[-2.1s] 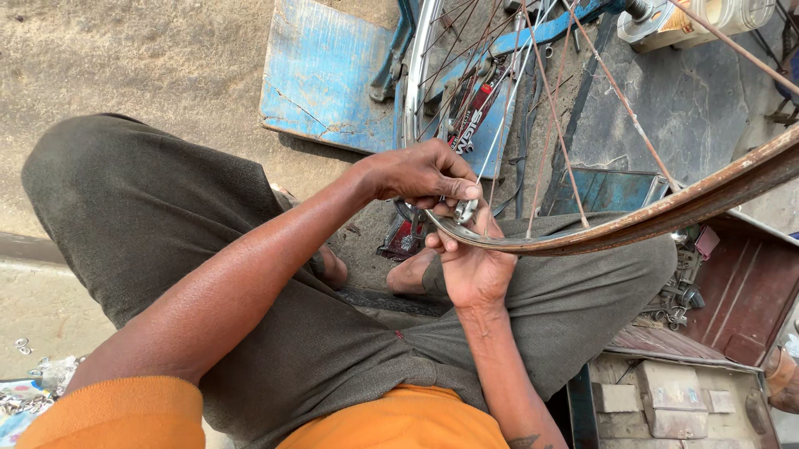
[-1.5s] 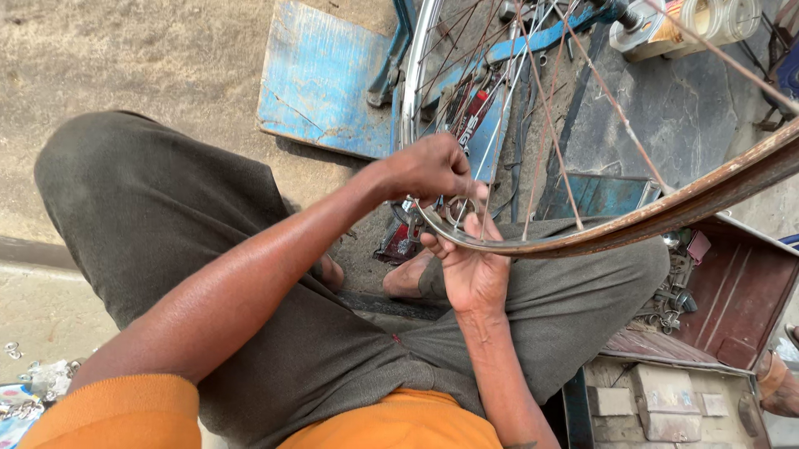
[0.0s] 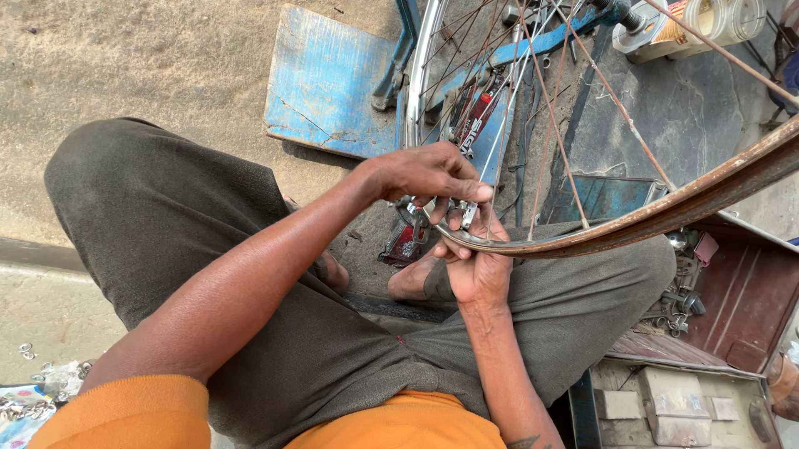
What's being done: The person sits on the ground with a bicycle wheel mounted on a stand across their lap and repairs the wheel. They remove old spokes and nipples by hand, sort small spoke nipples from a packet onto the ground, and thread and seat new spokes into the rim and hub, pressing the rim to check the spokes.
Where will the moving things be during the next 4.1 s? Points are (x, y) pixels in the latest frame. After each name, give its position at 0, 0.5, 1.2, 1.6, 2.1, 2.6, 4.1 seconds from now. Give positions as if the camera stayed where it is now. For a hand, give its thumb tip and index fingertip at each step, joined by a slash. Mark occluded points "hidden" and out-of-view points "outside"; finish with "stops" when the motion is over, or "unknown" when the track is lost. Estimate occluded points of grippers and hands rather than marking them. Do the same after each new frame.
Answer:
ring-shaped metal spoke wrench: (468, 215) (462, 215) (467, 214) (461, 216) (459, 212) (459, 213) (453, 208)
left hand: (482, 196)/(469, 209) (470, 200)/(471, 206) (491, 212)/(458, 206) (469, 197)/(478, 200) (482, 198)/(464, 189) (481, 215)/(456, 190) (475, 197)/(459, 196)
right hand: (484, 210)/(470, 191) (482, 210)/(469, 188) (490, 223)/(473, 206) (481, 210)/(467, 196) (474, 211)/(461, 196) (483, 226)/(463, 195) (477, 207)/(464, 200)

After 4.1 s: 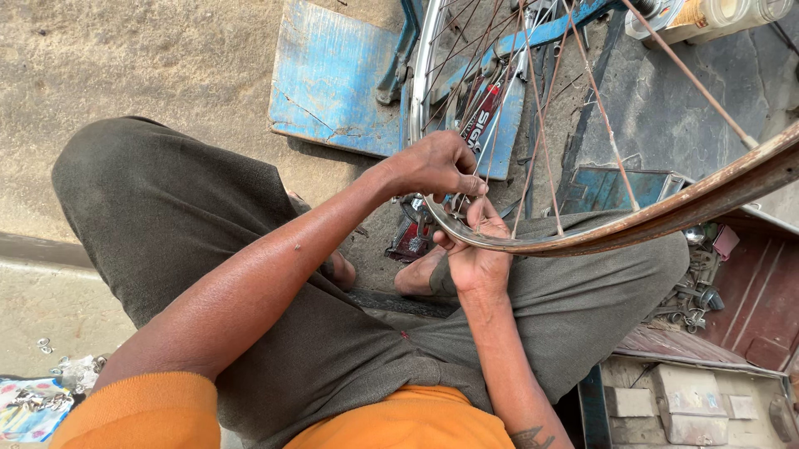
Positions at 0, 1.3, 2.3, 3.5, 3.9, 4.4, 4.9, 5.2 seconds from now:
rusty spoked bicycle wheel: (604, 106) (603, 109) (600, 111) (595, 111) (595, 116) (599, 122) stops
ring-shaped metal spoke wrench: (459, 203) (469, 202) (451, 187) hidden hidden hidden hidden hidden
left hand: (481, 192)/(465, 191) (478, 130)/(450, 123) (470, 158)/(451, 104) (402, 111)/(389, 131) (405, 147)/(413, 183) (400, 153)/(411, 189) stops
right hand: (483, 202)/(470, 194) (464, 213)/(464, 183) (440, 196)/(448, 172) (750, 241)/(712, 242) (728, 259)/(692, 249) (453, 284)/(454, 265) stops

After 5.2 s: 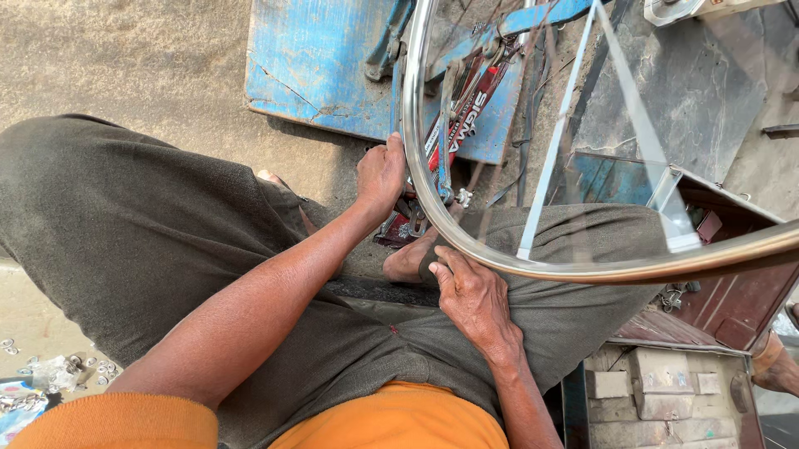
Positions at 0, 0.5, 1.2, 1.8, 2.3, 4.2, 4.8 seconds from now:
rusty spoked bicycle wheel: (602, 107) (603, 108) (608, 100) (609, 97) (615, 88) (626, 97) (597, 117)
left hand: (394, 133)/(403, 173) (395, 132)/(402, 170) (381, 147)/(390, 141) (392, 153)/(390, 139) (389, 149)/(388, 131) unknown
right hand: (435, 267)/(441, 247) (437, 266)/(441, 246) (441, 265)/(445, 246) (444, 264)/(449, 244) (459, 230)/(466, 209) outside/(633, 14) (518, 278)/(517, 257)

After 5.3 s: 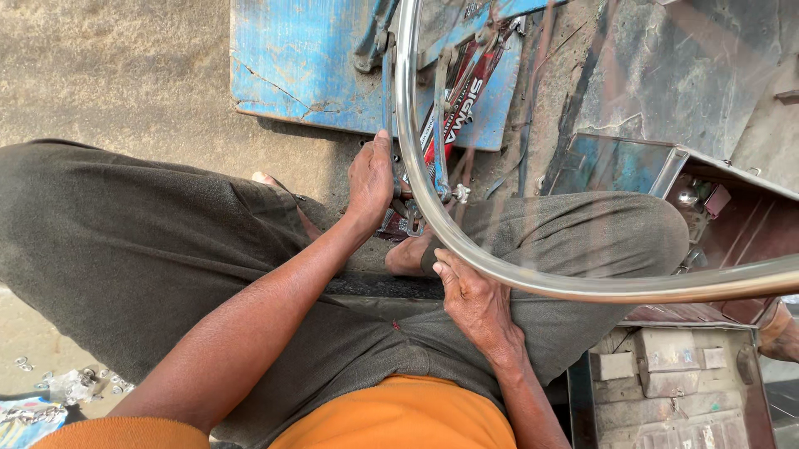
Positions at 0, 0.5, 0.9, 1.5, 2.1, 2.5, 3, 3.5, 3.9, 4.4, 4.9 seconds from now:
rusty spoked bicycle wheel: (593, 110) (592, 107) (597, 103) (601, 98) (599, 100) (604, 96) (611, 94) (609, 89) (600, 97) stops
left hand: (380, 131)/(394, 161) (383, 132)/(397, 161) (385, 130)/(398, 156) (388, 129)/(401, 151) (390, 129)/(398, 144) (393, 128)/(399, 143) (436, 79)/(428, 73) (478, 76)/(447, 48) (485, 105)/(462, 43) (470, 78)/(464, 7) (469, 106)/(453, 53)
right hand: (438, 267)/(438, 250) (441, 264)/(444, 243) (444, 264)/(450, 244) (446, 263)/(452, 242) (453, 249)/(466, 222) (444, 228)/(448, 204) (449, 237)/(463, 210) (442, 218)/(445, 195) (456, 240)/(466, 219) (438, 233)/(450, 208) (468, 221)/(465, 206)

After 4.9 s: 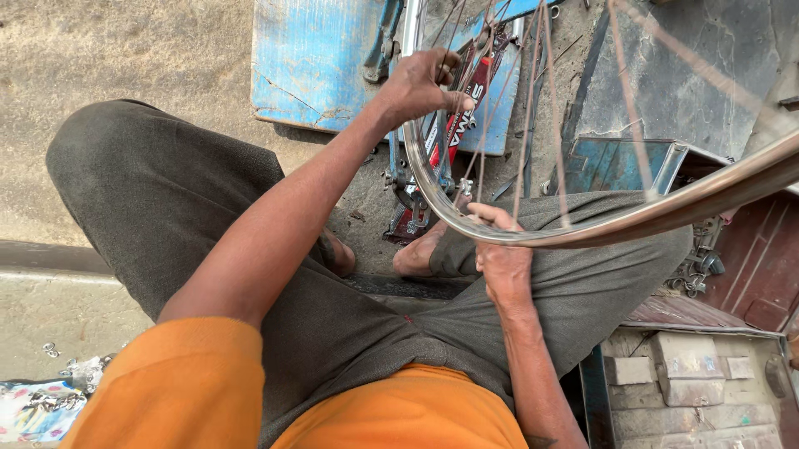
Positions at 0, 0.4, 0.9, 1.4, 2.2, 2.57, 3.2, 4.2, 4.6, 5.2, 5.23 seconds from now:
ring-shaped metal spoke wrench: hidden (490, 211) (516, 180) (501, 155) (499, 146) (502, 163) (474, 172) (464, 165) (464, 167) (476, 163) (473, 164)
left hand: (473, 109)/(457, 64) (511, 129)/(481, 106) (515, 117)/(488, 107) (514, 98)/(484, 108) (517, 103)/(486, 119) (510, 104)/(481, 88) (504, 105)/(479, 86) (519, 118)/(487, 111) (525, 117)/(494, 110) (515, 116)/(487, 104) (517, 116)/(487, 104)
right hand: (475, 219)/(472, 206) (500, 209)/(497, 186) (525, 183)/(531, 157) (520, 150)/(525, 131) (523, 139)/(522, 124) (522, 153)/(518, 143) (490, 160)/(488, 153) (474, 163)/(476, 151) (475, 162)/(476, 151) (489, 156)/(490, 146) (486, 156)/(487, 146)

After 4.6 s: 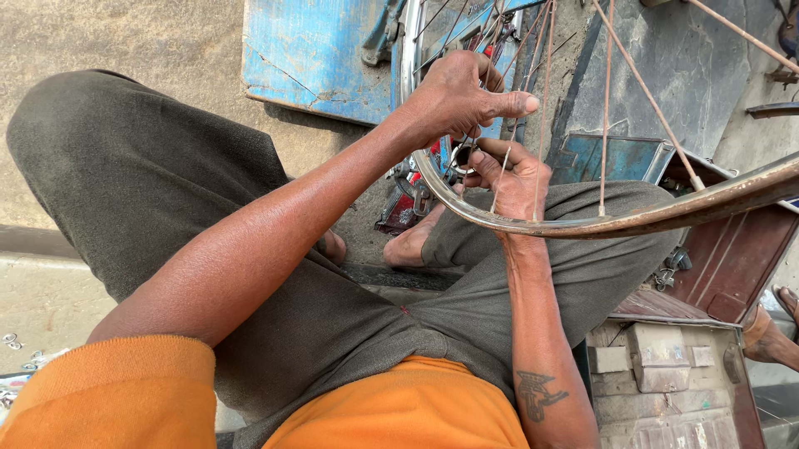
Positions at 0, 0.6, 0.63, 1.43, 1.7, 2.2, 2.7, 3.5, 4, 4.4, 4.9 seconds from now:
rusty spoked bicycle wheel: (597, 90) (599, 86) (599, 86) (597, 91) (594, 92) (585, 98) (580, 99) (594, 99) (589, 96) stops
ring-shaped metal spoke wrench: (463, 157) (476, 154) (473, 155) (475, 163) (475, 162) (481, 178) (475, 167) (447, 155) (444, 159) (446, 160) (482, 146)
left hand: (530, 109)/(495, 100) (519, 108)/(488, 93) (521, 107)/(488, 94) (498, 103)/(474, 71) (504, 105)/(479, 73) (626, 77)/(555, 136) (598, 61)/(546, 109) (496, 77)/(478, 44) (501, 78)/(480, 47) (501, 79)/(480, 51) (508, 79)/(486, 51)
right hand: (475, 153)/(476, 142) (490, 147)/(490, 137) (487, 147)/(487, 137) (486, 160)/(487, 146) (488, 159)/(489, 147) (496, 165)/(496, 154) (490, 165)/(492, 151) (452, 152)/(456, 144) (448, 152)/(454, 144) (438, 162)/(446, 144) (500, 142)/(494, 127)

